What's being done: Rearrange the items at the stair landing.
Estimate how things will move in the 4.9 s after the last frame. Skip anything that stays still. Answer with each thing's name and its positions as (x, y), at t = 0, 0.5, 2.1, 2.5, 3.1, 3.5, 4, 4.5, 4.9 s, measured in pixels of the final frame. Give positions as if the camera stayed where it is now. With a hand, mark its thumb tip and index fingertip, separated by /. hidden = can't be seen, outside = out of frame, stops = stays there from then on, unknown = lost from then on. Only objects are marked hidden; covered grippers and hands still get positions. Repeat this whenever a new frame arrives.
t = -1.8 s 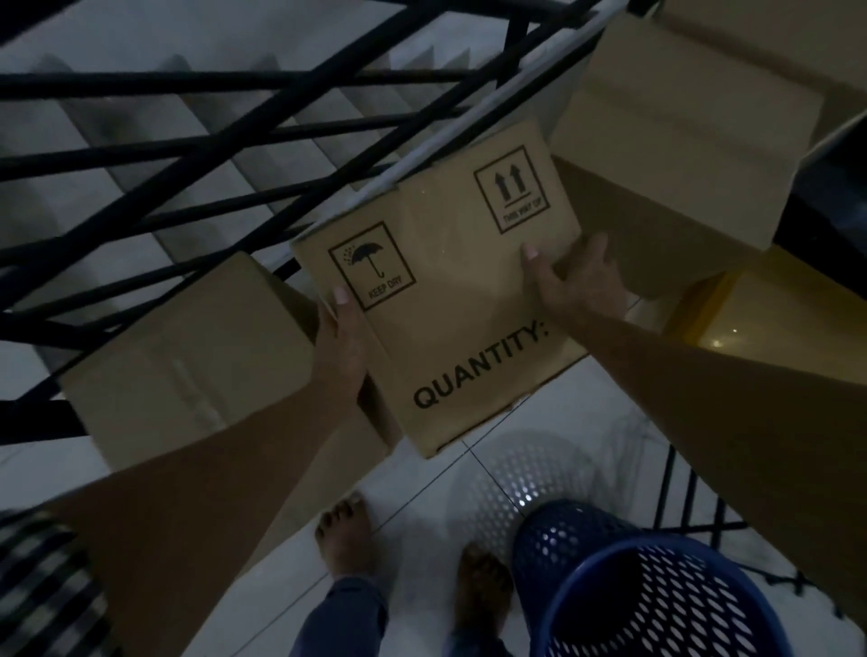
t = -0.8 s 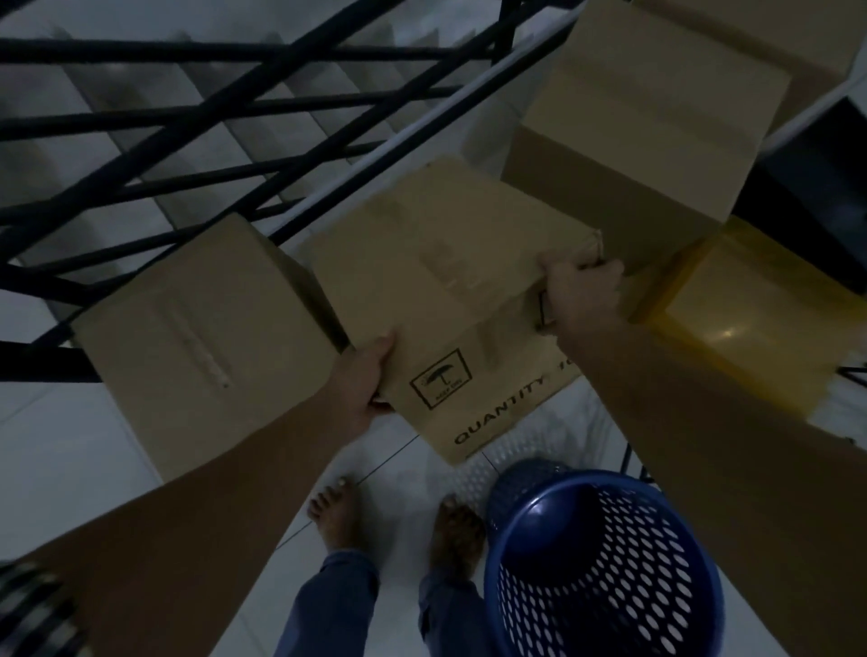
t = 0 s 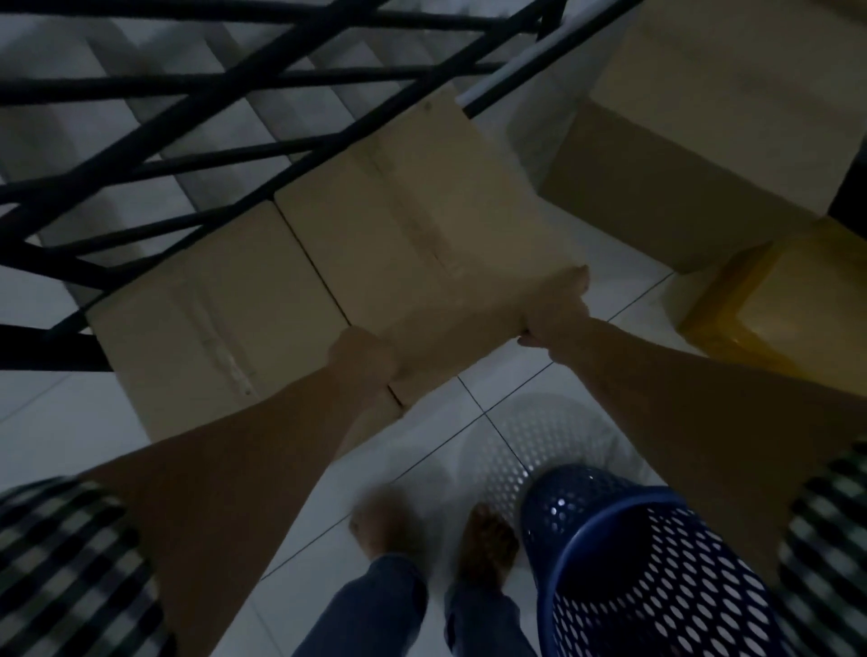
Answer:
printed cardboard box: (427, 244) (425, 237) (441, 225) stops
printed cardboard box: (711, 129) (711, 129) (716, 99) (692, 109) (693, 104) outside outside (229, 206) (46, 410)
left hand: (371, 480)/(360, 472) (405, 392)/(389, 366) unknown
right hand: (570, 266)/(569, 279) (536, 292)/(572, 285) (834, 47)/outside (813, 54)/outside (815, 51)/(848, 60) outside unknown

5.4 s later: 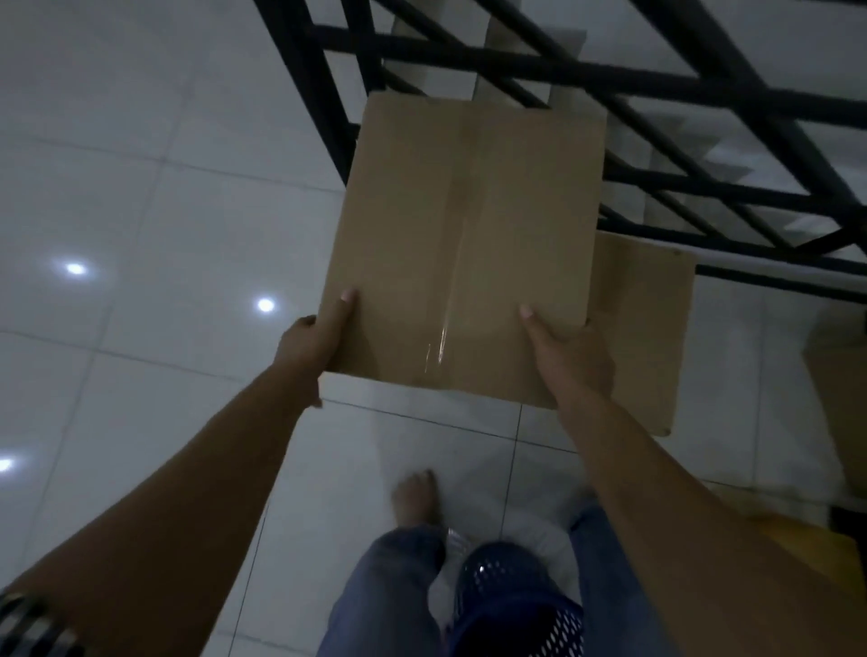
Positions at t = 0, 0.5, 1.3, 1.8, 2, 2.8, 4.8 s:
printed cardboard box: (463, 247) (464, 231) (463, 245) (525, 245) stops
printed cardboard box: (841, 406) (841, 406) (841, 406) (841, 406) (841, 406) (841, 406) outside
left hand: (355, 288)/(322, 322) (354, 271)/(337, 312) (352, 274)/(326, 321) (610, 352)/(553, 272) outside/(806, 324) outside outside
right hand: (528, 299)/(572, 313) (523, 276)/(561, 293) (517, 290)/(563, 309) (756, 393)/outside outside outside outside

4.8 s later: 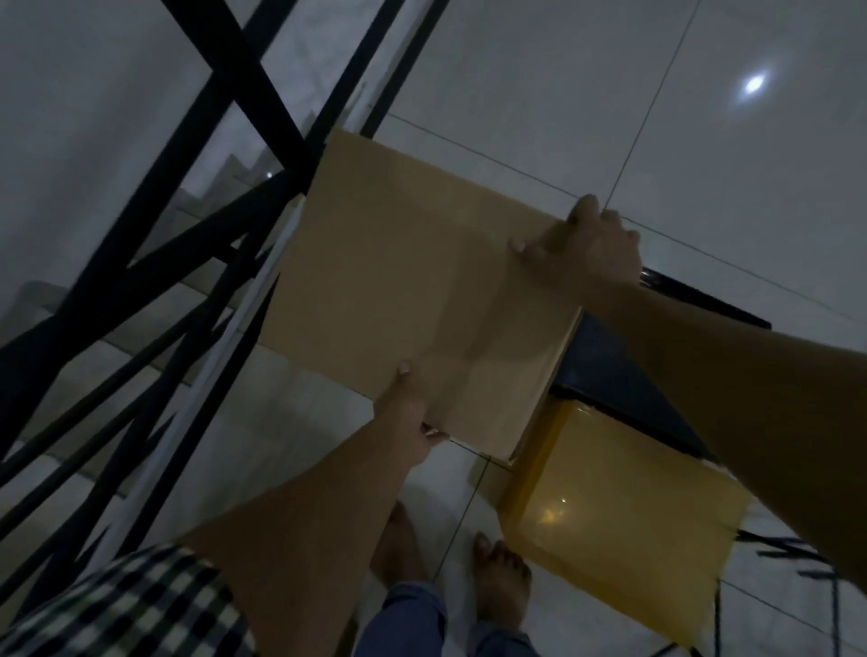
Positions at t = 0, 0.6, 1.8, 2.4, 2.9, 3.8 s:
printed cardboard box: (420, 291) (393, 304) hidden outside outside outside
left hand: (412, 362)/(426, 383) (301, 419)/(286, 419) unknown
right hand: (515, 239)/(574, 219) (549, 328)/(645, 340) unknown

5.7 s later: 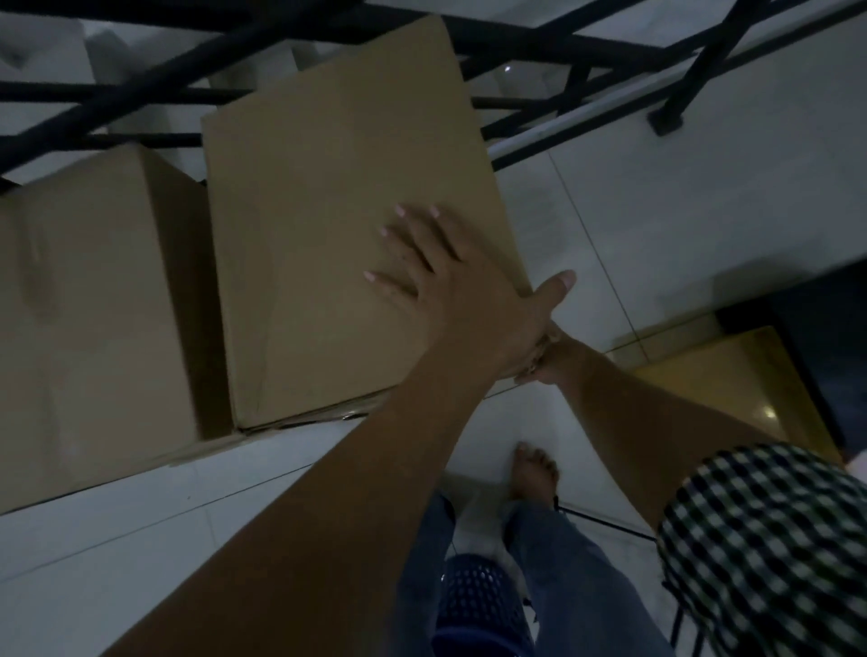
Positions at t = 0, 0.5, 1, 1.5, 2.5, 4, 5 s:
printed cardboard box: (359, 230) (404, 205) (347, 252) (337, 254) (412, 261) stops
left hand: (568, 267)/(428, 204) (340, 270)/(279, 191) (268, 349)/(184, 344) (245, 357)/(196, 329) (214, 425)/(211, 350) outside outside
right hand: (509, 286)/(493, 332) (508, 243)/(580, 278) (382, 304)/(470, 253) (353, 306)/(439, 260) (314, 340)/(460, 296) outside outside

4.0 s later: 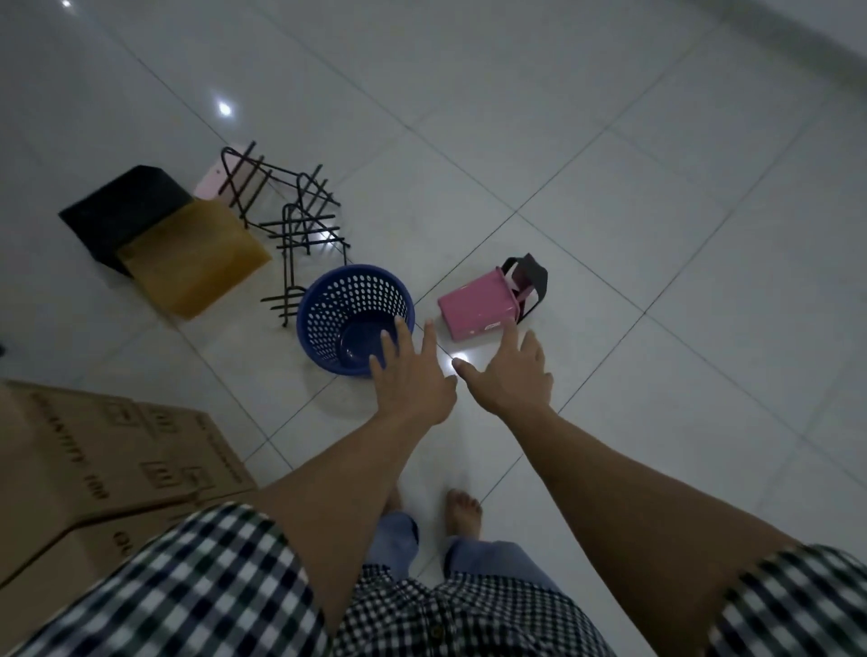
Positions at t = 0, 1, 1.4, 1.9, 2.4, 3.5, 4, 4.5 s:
blue perforated plastic basket: (355, 320) (355, 320) (355, 320) (357, 320) (333, 328) (13, 204) outside outside
left hand: (453, 372)/(423, 316) (517, 262)/(484, 233) (439, 292)/(406, 281) (354, 361)/(350, 365) (324, 381)/(308, 389) (16, 281)/(9, 295) outside unknown
right hand: (456, 357)/(515, 317) (517, 257)/(552, 231) (447, 278)/(463, 251) (402, 306)/(406, 297) (389, 314)/(389, 297) (102, 175)/(95, 155) (0, 206)/outside (31, 331)/(24, 321)

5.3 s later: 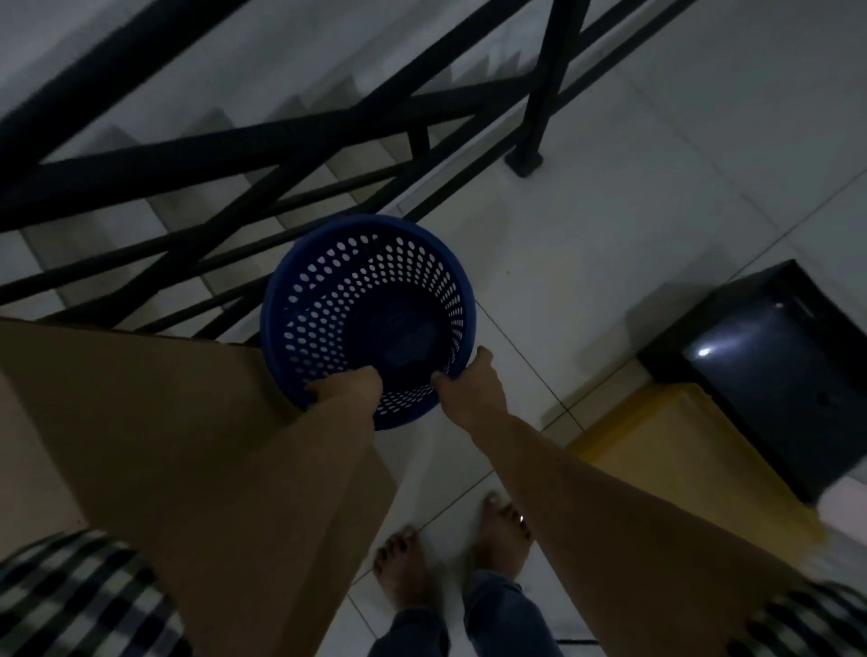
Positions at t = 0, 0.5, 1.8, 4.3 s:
blue perforated plastic basket: (370, 320) (307, 398) hidden hidden
right hand: (436, 370)/(473, 352) (615, 553)/(758, 494) unknown

